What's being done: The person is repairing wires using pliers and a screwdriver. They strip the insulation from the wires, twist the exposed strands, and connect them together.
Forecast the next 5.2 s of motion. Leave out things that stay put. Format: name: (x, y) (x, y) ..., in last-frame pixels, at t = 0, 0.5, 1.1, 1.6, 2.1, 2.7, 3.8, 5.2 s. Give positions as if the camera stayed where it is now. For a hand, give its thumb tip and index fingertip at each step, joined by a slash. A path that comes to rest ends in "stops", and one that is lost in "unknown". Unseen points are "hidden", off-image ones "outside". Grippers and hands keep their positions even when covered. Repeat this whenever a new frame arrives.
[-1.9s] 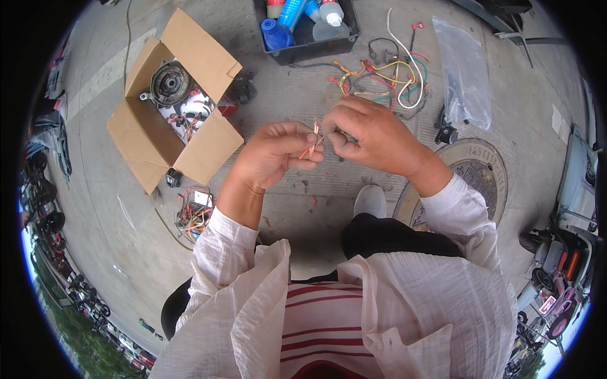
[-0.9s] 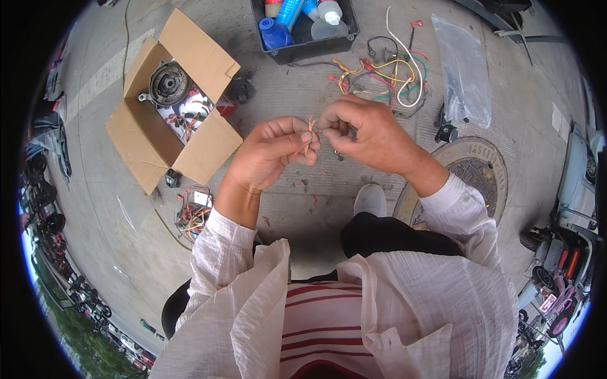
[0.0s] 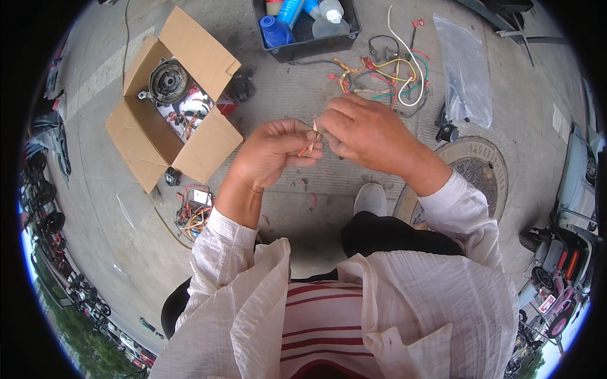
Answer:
bundle of bare copper wire strands: (312, 138) (308, 132) (305, 130) (303, 130) (301, 126) (311, 134) (302, 128) (315, 143)
left hand: (310, 133)/(315, 136) (306, 130)/(312, 132) (302, 128)/(309, 130) (300, 128)/(306, 130) (297, 123)/(305, 124) (307, 128)/(313, 131) (299, 121)/(306, 124) (314, 136)/(320, 143)
right hand: (334, 134)/(331, 126) (340, 121)/(335, 100) (334, 126)/(327, 114) (334, 126)/(331, 118) (337, 128)/(332, 121) (326, 130)/(328, 121) (333, 127)/(332, 120) (323, 132)/(321, 131)

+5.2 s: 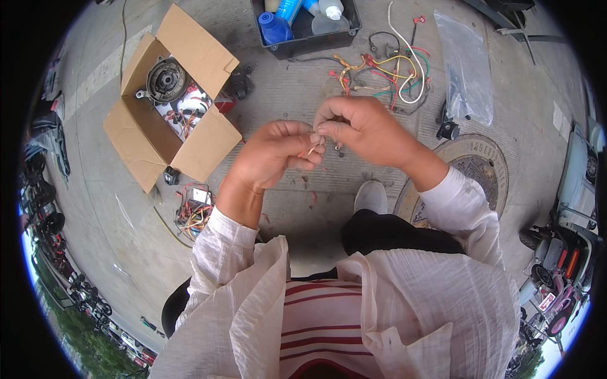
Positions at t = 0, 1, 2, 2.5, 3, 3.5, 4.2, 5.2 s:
bundle of bare copper wire strands: (315, 141) (306, 127) (304, 128) (306, 129) (307, 129) (303, 124) (300, 121) (308, 127)
left hand: (314, 134)/(320, 141) (302, 125)/(312, 125) (299, 125)/(307, 130) (298, 125)/(306, 130) (299, 128)/(311, 128) (297, 122)/(307, 124) (296, 121)/(303, 122) (303, 125)/(311, 125)
right hand: (323, 129)/(321, 128) (326, 125)/(324, 122) (333, 112)/(329, 104) (328, 128)/(327, 121) (327, 133)/(330, 124) (330, 121)/(334, 111) (333, 114)/(330, 115) (326, 128)/(324, 122)

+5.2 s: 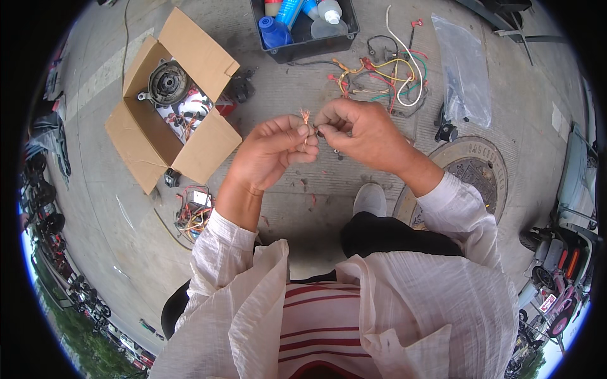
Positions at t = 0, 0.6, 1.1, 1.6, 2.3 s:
bundle of bare copper wire strands: (306, 130) (292, 123) (310, 140) (305, 130) (306, 132)
left hand: (301, 128)/(309, 128) (287, 121)/(296, 123) (304, 133)/(311, 135) (298, 127)/(306, 124) (302, 129)/(309, 130)
right hand: (324, 130)/(322, 125) (334, 125)/(335, 118) (323, 132)/(327, 121) (321, 125)/(319, 121) (324, 125)/(326, 119)

